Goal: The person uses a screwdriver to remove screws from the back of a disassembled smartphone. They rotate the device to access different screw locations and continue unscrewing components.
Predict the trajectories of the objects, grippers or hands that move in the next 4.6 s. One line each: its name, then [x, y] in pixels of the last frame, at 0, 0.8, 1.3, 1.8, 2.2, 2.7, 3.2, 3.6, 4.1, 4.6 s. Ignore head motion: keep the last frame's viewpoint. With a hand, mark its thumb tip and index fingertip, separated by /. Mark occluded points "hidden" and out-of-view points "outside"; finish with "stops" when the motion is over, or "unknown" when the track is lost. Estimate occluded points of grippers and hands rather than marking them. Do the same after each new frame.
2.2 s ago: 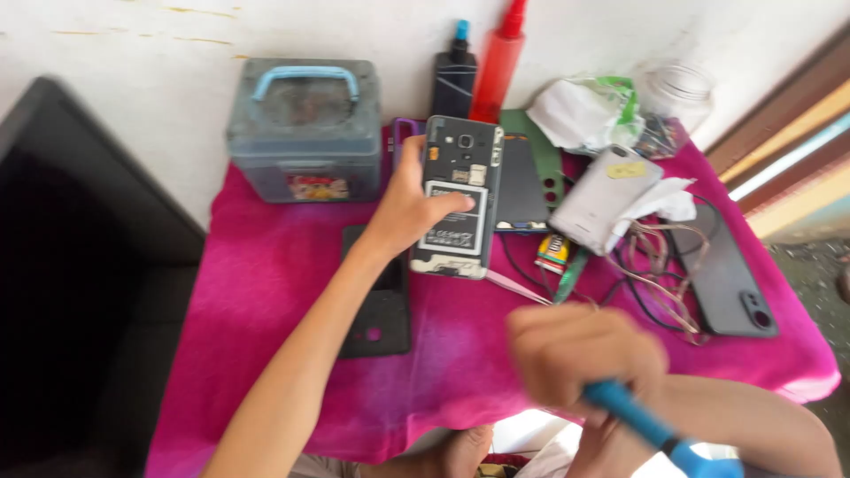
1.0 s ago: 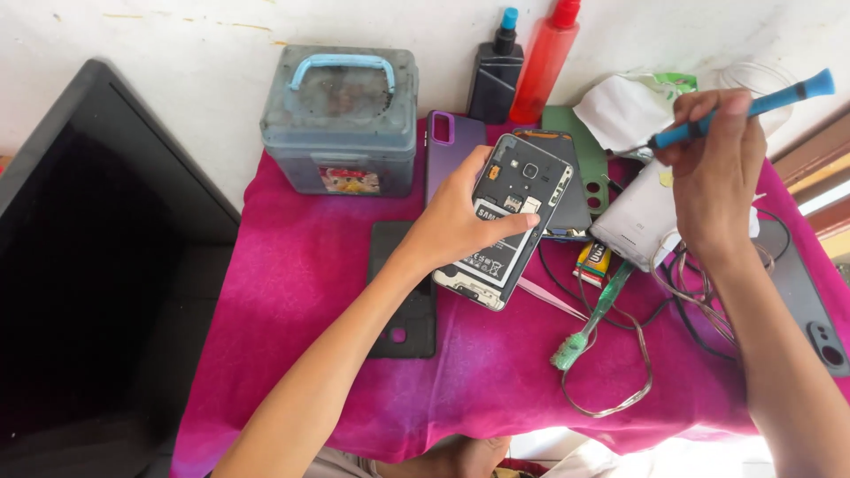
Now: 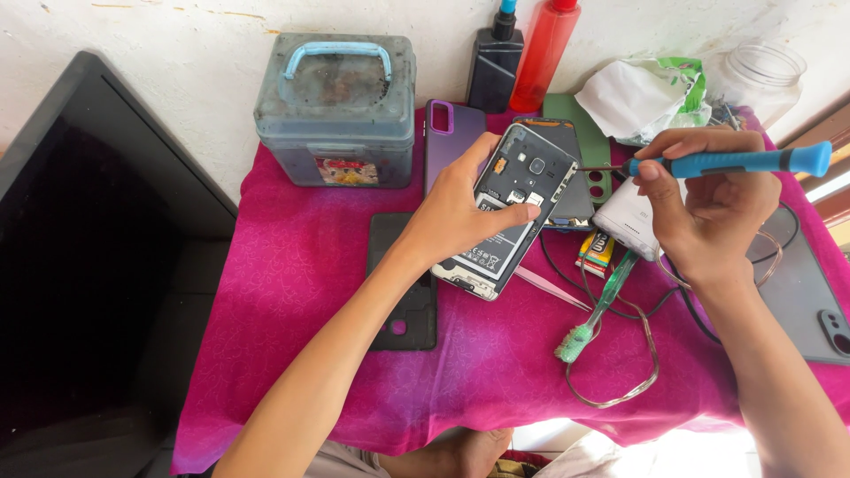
blue-handled screwdriver: [707, 165] [705, 165] [704, 166] [689, 166] [689, 167] [689, 155] [687, 173] [693, 171] [702, 167] [685, 170]
right hand: [648, 158]/[681, 154] [645, 158]/[678, 157] [645, 159]/[675, 157] [626, 174]/[649, 160] [630, 179]/[660, 170] [628, 167]/[661, 128] [630, 184]/[643, 172] [661, 169]/[644, 164] [666, 176]/[684, 133] [652, 172]/[689, 105]

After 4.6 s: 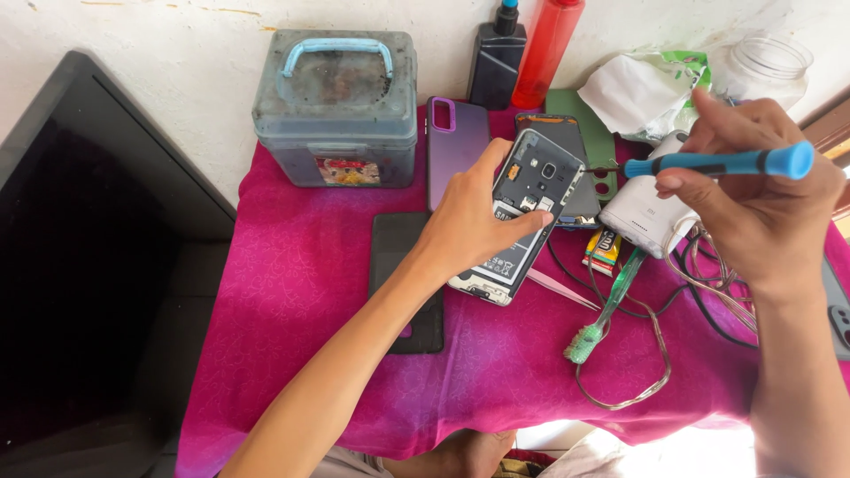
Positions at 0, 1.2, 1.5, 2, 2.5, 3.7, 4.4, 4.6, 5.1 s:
left hand: [548, 217]/[522, 165] [552, 218]/[526, 166] [549, 216]/[524, 160] [550, 219]/[523, 169] [545, 217]/[518, 167] [548, 211]/[516, 175] [536, 189]/[536, 107] [531, 185]/[541, 122] [532, 190]/[544, 113]
right hand: [664, 167]/[702, 98] [701, 177]/[722, 122] [667, 175]/[716, 112] [650, 158]/[677, 142] [635, 167]/[683, 151] [640, 156]/[663, 127] [666, 164]/[698, 145] [660, 168]/[677, 143] [653, 180]/[673, 147]

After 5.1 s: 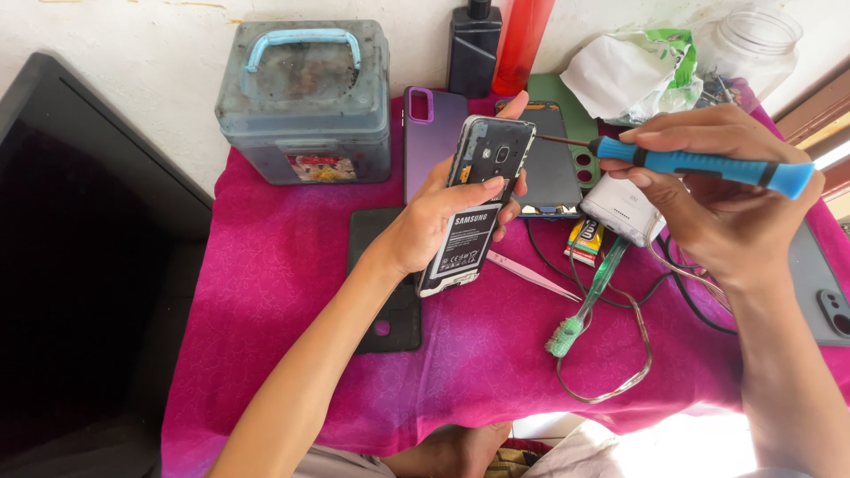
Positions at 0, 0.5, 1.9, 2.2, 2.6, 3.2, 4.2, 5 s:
blue-handled screwdriver: [673, 161] [668, 140] [594, 178] [584, 175] [587, 171] [593, 168] [584, 173] [600, 172]
left hand: [500, 187]/[515, 105] [505, 189]/[519, 95] [500, 214]/[529, 115] [500, 210]/[526, 109] [501, 215]/[528, 113] [500, 216]/[529, 110] [502, 208]/[524, 102] [510, 216]/[532, 106]
right hand: [626, 173]/[645, 138] [681, 132]/[642, 123] [582, 180]/[580, 152] [576, 184]/[588, 178] [593, 183]/[584, 156] [604, 175]/[593, 144] [587, 186]/[575, 150] [596, 177]/[598, 156]

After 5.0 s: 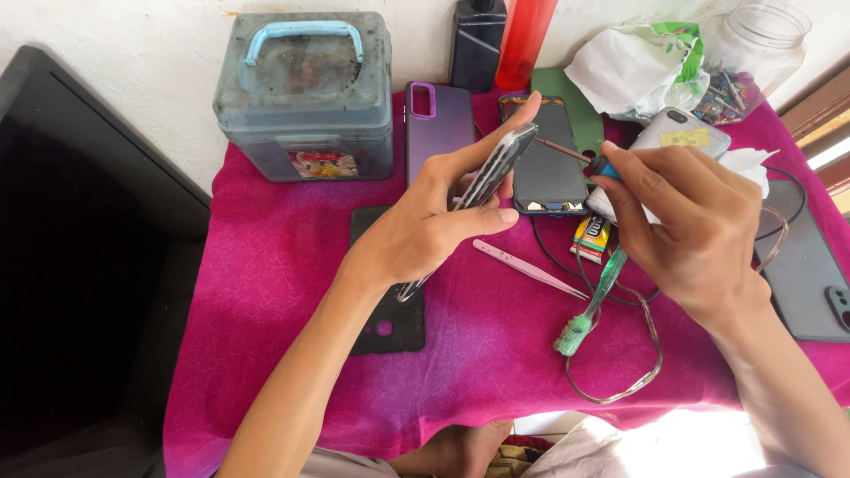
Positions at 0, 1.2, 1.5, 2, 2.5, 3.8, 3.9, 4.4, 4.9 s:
Samsung smartphone with exposed battery: [474, 200] [474, 203] [474, 205] [479, 207] [482, 213] [497, 250] [500, 256] [501, 270] [500, 271]
blue-handled screwdriver: [608, 169] [614, 162] [663, 141] [665, 138] [651, 135] [674, 133] [676, 132] [675, 145] [676, 151]
left hand: [517, 214]/[540, 100] [514, 205]/[536, 96] [507, 193]/[529, 96] [508, 193]/[531, 97] [494, 175]/[533, 109] [525, 205]/[513, 166] [523, 205]/[509, 168] [549, 223]/[513, 191] [549, 225]/[514, 193]
right hand: [604, 173]/[606, 152] [616, 174]/[614, 142] [654, 142]/[651, 128] [652, 151]/[666, 103] [654, 146]/[662, 121] [627, 142]/[606, 144] [635, 136]/[618, 137] [628, 151]/[618, 158] [625, 162]/[620, 161]

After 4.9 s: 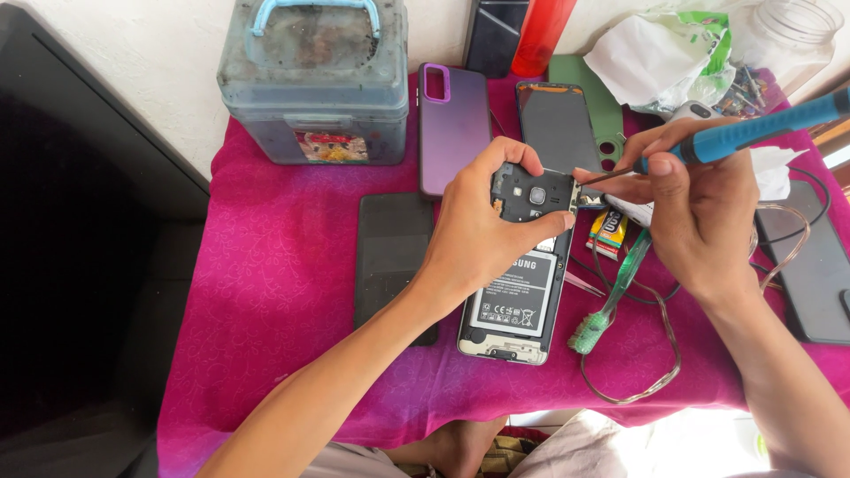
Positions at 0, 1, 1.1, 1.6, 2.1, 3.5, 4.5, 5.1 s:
Samsung smartphone with exposed battery: [518, 263] [515, 265] [512, 264] [521, 271] [524, 279] stops
blue-handled screwdriver: [715, 142] [705, 191] [708, 187] [728, 172] [728, 159] [720, 188] [727, 173] [675, 190]
left hand: [572, 217]/[536, 182] [565, 223]/[536, 186] [563, 222]/[534, 183] [576, 232]/[547, 188] [578, 244]/[550, 199] [583, 240]/[551, 196] [582, 248]/[555, 200] [582, 249]/[558, 195]
right hand: [660, 152]/[651, 151] [622, 200]/[613, 193] [627, 201]/[619, 180] [649, 183]/[699, 169] [638, 184]/[654, 145] [660, 208]/[691, 144] [731, 182]/[739, 137] [625, 194]/[652, 173]

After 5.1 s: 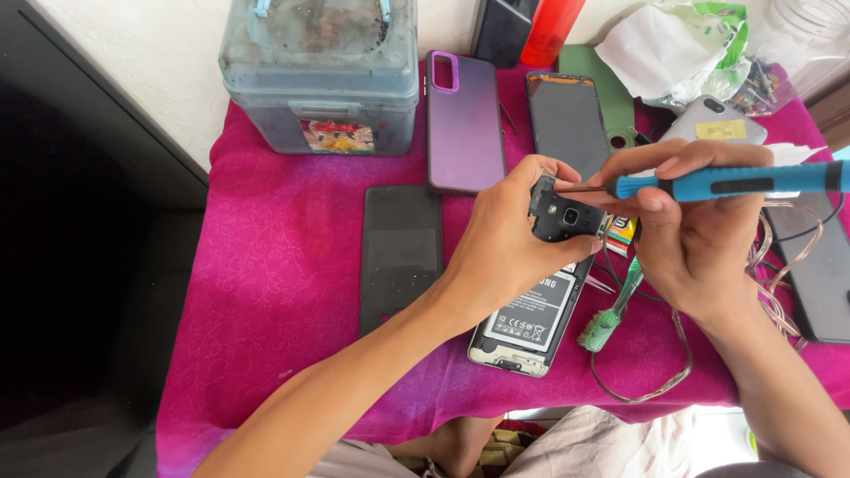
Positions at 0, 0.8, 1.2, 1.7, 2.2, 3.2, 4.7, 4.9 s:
Samsung smartphone with exposed battery: [538, 276] [534, 279] [531, 283] [525, 285] [520, 278] [503, 191] [523, 199] [523, 204]
blue-handled screwdriver: [704, 185] [680, 186] [681, 208] [672, 188] [663, 167] [648, 111] [633, 108] [631, 113]
left hand: [597, 244]/[573, 188] [590, 248]/[569, 194] [589, 258]/[566, 195] [581, 258]/[565, 195] [579, 250]/[555, 190] [433, 65]/[548, 77] [490, 98]/[578, 91] [491, 101]/[578, 100]
right hand: [650, 189]/[679, 166] [610, 204]/[617, 185] [620, 216]/[621, 199] [598, 203]/[595, 178] [603, 193]/[632, 171] [663, 131]/[630, 102] [575, 115]/[587, 120] [583, 122]/[586, 116]

